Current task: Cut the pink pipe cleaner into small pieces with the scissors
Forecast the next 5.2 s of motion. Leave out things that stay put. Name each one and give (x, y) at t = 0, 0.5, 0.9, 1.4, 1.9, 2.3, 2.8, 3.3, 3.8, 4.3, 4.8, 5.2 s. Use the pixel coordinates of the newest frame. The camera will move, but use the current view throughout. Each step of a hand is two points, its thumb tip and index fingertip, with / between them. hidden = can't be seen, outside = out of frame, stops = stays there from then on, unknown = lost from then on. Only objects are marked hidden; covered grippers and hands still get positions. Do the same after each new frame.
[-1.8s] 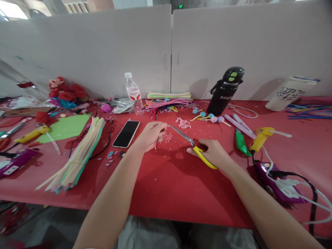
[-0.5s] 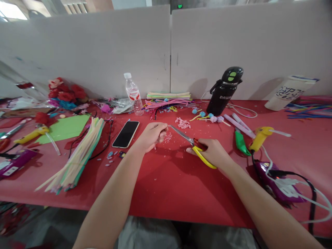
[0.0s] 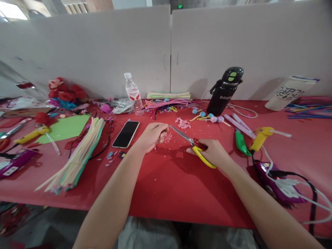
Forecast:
short pink pipe cleaner: (169, 125) (168, 125) (168, 126) (168, 125) (169, 125) (169, 125) (161, 131) (150, 130) (158, 125) (165, 125) (166, 123) (169, 122)
left hand: (169, 126)/(165, 133) (168, 125)/(164, 132) (168, 125)/(165, 132) (169, 126)/(165, 133) (169, 125)/(166, 133) (169, 125)/(167, 132) (161, 132)/(158, 137) (150, 127)/(149, 133) (155, 133)/(161, 126) (163, 129)/(165, 124) (165, 121)/(165, 127) (168, 119)/(168, 127)

